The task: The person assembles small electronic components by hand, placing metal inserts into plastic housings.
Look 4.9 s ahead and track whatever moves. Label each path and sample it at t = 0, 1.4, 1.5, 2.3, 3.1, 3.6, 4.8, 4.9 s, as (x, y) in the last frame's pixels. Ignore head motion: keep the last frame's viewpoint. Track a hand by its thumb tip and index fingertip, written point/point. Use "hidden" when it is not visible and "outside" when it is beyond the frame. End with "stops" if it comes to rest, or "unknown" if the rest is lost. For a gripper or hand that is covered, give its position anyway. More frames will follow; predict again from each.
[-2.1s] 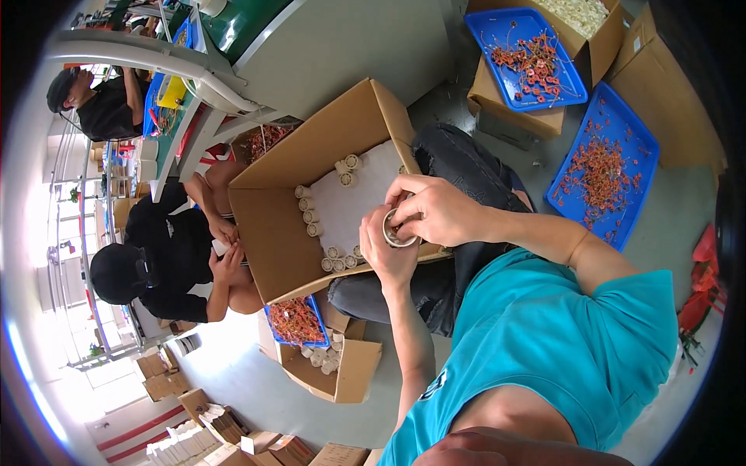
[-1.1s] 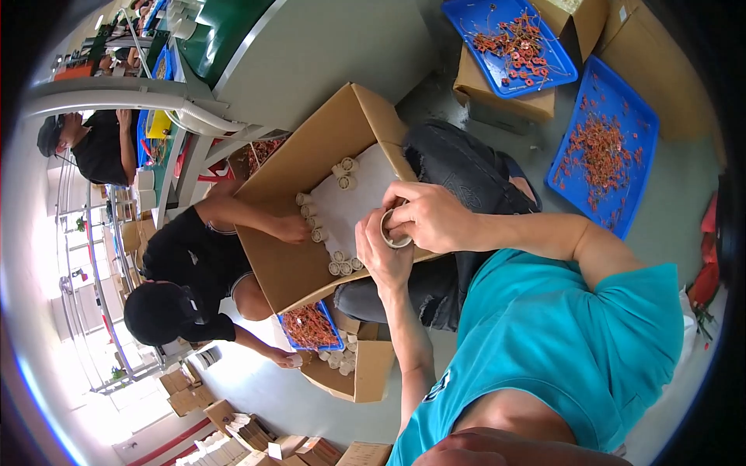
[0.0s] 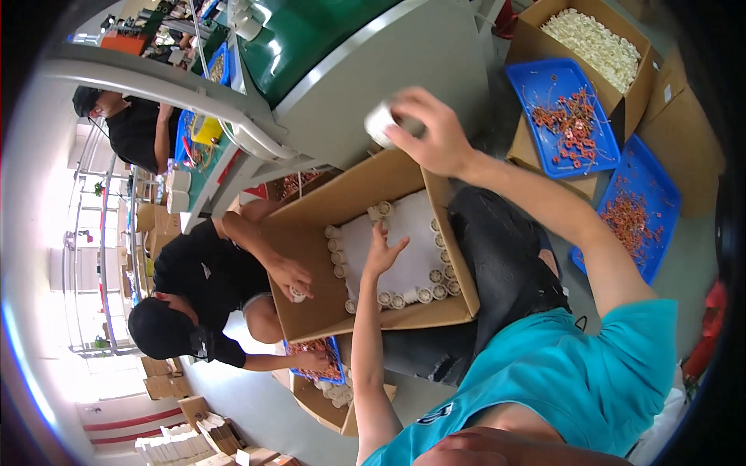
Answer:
white plastic housing: (384, 123) (263, 48) (257, 48) stops
white plastic housing: hidden hidden (349, 243) (433, 294) (444, 310) (445, 308) (406, 309) (406, 310)
metal insert with orange wire: hidden hidden hidden hidden (588, 104) (445, 260) (441, 302) (441, 300)
left hand: (408, 242)/(380, 222) (370, 237)/(357, 230) (360, 240)/(348, 234) (437, 303)/(434, 279) (459, 318)/(454, 291) (470, 314)/(448, 296) (422, 292)/(390, 295) (422, 292)/(392, 295)
right hand: (385, 134)/(386, 116) (276, 77)/(264, 59) (324, 90)/(315, 73) (552, 123)/(554, 118) (593, 111)/(589, 103) (455, 264)/(437, 256) (450, 308)/(439, 301) (448, 305)/(437, 299)

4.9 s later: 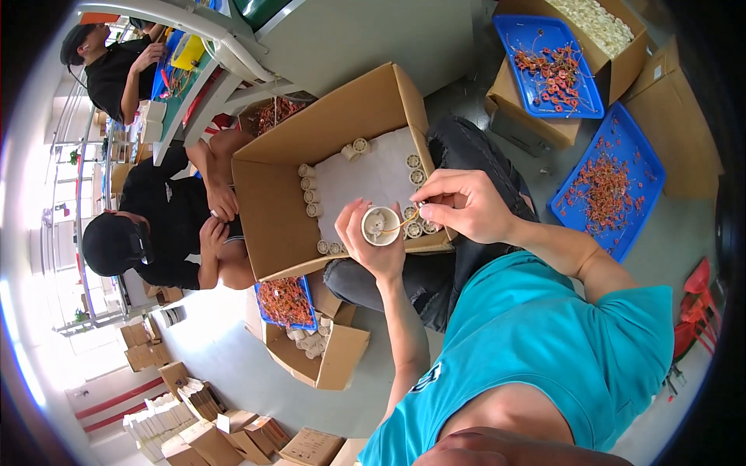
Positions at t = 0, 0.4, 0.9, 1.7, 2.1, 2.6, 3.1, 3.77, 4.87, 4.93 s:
white plastic housing: (380, 226) (398, 213) (407, 215) (418, 203) (407, 105) outside outside stops
white plastic housing: (349, 151) (349, 151) (349, 151) (349, 151) (349, 151) (357, 156) (357, 177) (355, 190) (427, 212) (434, 208)
metal insert with orange wire: (418, 206) (397, 216) (405, 214) hidden hidden hidden hidden hidden hidden hidden
left hand: (397, 207)/(365, 204) (408, 209)/(387, 190) (422, 213)/(404, 191) (433, 204)/(416, 181) (400, 160)/(372, 125) (356, 152)/(341, 160) (352, 167)/(341, 171) (325, 197)/(346, 181) (438, 220)/(433, 191) (442, 217)/(438, 189)
right hand: (426, 212)/(414, 205) (412, 217)/(403, 208) (413, 220)/(406, 215) (421, 204)/(414, 199) (408, 113)/(402, 91) outside outside (542, 85)/(535, 77) (554, 54)/(550, 51) (557, 56)/(554, 53)

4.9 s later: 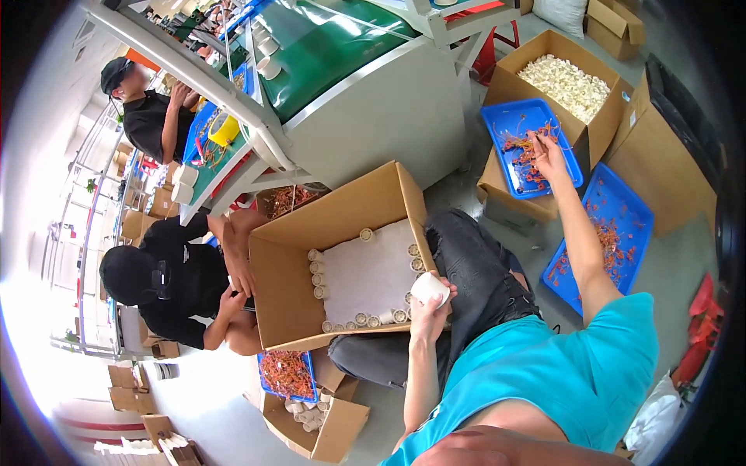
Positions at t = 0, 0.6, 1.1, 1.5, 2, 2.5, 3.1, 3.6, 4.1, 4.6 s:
white plastic housing: (429, 290) (435, 293) (424, 306) (396, 294) (395, 293) (396, 293) (407, 284) (412, 285) stops
metal insert with orange wire: (533, 136) (508, 148) (438, 260) (441, 237) (421, 273) (422, 268) (411, 282) hidden hidden hidden
left hand: (436, 297)/(433, 274) (459, 300)/(444, 279) (447, 308)/(424, 290) (421, 291)/(395, 278) (409, 285)/(378, 273) (411, 284)/(379, 272) (423, 286)/(393, 263) (422, 283)/(405, 266) stops
right hand: (536, 136)/(534, 134) (515, 161)/(508, 151) (444, 266)/(437, 257) (446, 244)/(442, 236) (441, 286)/(427, 278) (441, 282)/(428, 273) (422, 286)/(415, 277) (416, 291)/(410, 283) stops

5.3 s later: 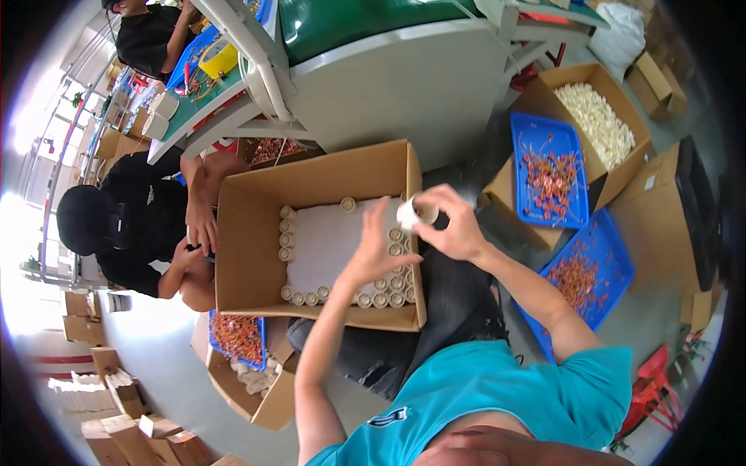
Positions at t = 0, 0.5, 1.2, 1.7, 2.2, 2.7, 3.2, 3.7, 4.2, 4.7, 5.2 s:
white plastic housing: (415, 213) (300, 1) outside outside outside outside hidden hidden hidden hidden hidden
white plastic housing: (347, 204) (347, 204) (356, 208) (332, 246) (403, 302) (413, 315) (380, 331) (380, 319) (383, 318) (378, 318) (391, 316)
metal insert with orange wire: hidden hidden hidden hidden (540, 137) (474, 233) (411, 283) (437, 267) (405, 309) (408, 305) (388, 312)
left hand: (411, 251)/(383, 199) (358, 216)/(335, 205) (357, 214)/(349, 209) (300, 237)/(318, 228) (371, 298)/(387, 277) (426, 322)/(413, 276) (403, 319)/(377, 305) (401, 307)/(371, 293) (401, 309)/(373, 293) (399, 308)/(368, 290) (396, 306)/(383, 289)
right hand: (418, 223)/(418, 200) (290, 8)/outside (290, 1)/outside (518, 153)/(515, 147) (537, 147)/(538, 141) (485, 234)/(480, 224) (414, 291)/(404, 282) (436, 275)/(436, 262) (408, 314)/(407, 308) (415, 311)/(412, 303) (394, 320)/(387, 311)

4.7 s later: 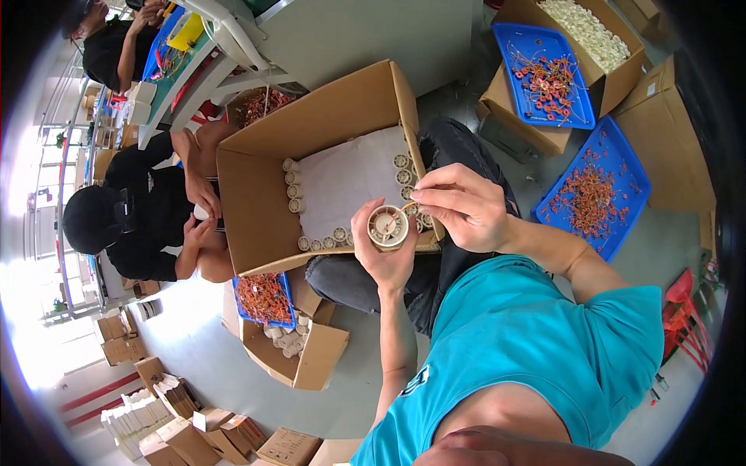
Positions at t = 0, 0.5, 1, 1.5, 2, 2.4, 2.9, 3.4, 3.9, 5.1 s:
white plastic housing: (387, 226) (399, 221) (404, 221) (406, 225) (407, 224) (396, 155) outside outside stops
white plastic housing: hidden hidden hidden hidden hidden hidden hidden (393, 216) (352, 157) (403, 222)
metal insert with orange wire: (414, 202) (398, 220) hidden hidden hidden hidden hidden hidden hidden hidden
metal insert with orange wire: hidden hidden hidden hidden hidden hidden hidden hidden (518, 82) (421, 191)
left hand: (411, 218)/(374, 202) (407, 217)/(389, 198) (420, 219)/(400, 198) (418, 223)/(401, 202) (416, 221)/(401, 200) (410, 183)/(366, 134) (402, 221)/(395, 214) (401, 218)/(389, 213) (353, 168)/(356, 156) (424, 220)/(393, 202)
right hand: (424, 209)/(418, 197) (406, 229)/(396, 218) (410, 227)/(403, 219) (416, 227)/(407, 224) (410, 227)/(403, 223) (403, 175)/(398, 154) outside outside (524, 85)/(521, 79) (429, 201)/(409, 178)

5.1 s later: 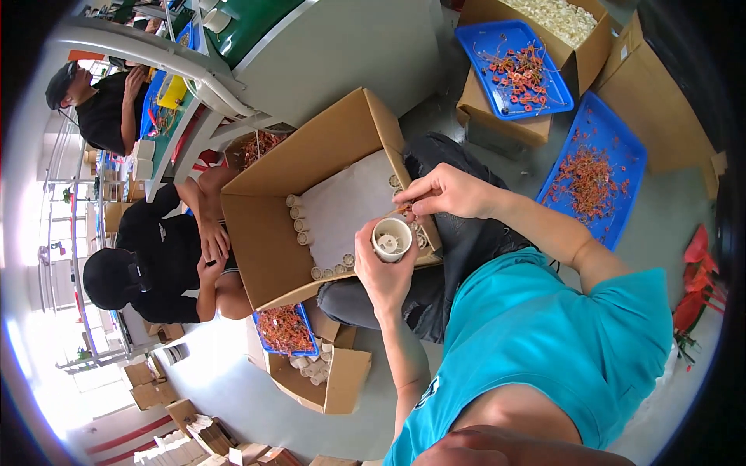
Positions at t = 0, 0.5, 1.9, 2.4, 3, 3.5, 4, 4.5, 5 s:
white plastic housing: (392, 239) (403, 249) (387, 235) (395, 232) (394, 235) (392, 223) (322, 69) hidden hidden
metal insert with orange wire: (404, 207) (407, 191) (383, 235) hidden hidden hidden hidden hidden hidden
left hand: (412, 234)/(379, 222) (429, 249)/(400, 233) (394, 228)/(367, 215) (398, 230)/(381, 214) (403, 229)/(384, 216) (402, 216)/(382, 201) (369, 182)/(337, 163) (389, 254)/(371, 250) (382, 259)/(375, 252)
right hand: (414, 215)/(392, 197) (416, 197)/(406, 189) (395, 236)/(386, 227) (397, 240)/(393, 234) (397, 237)/(391, 237) (393, 223)/(387, 220) (320, 83)/(319, 63) unknown

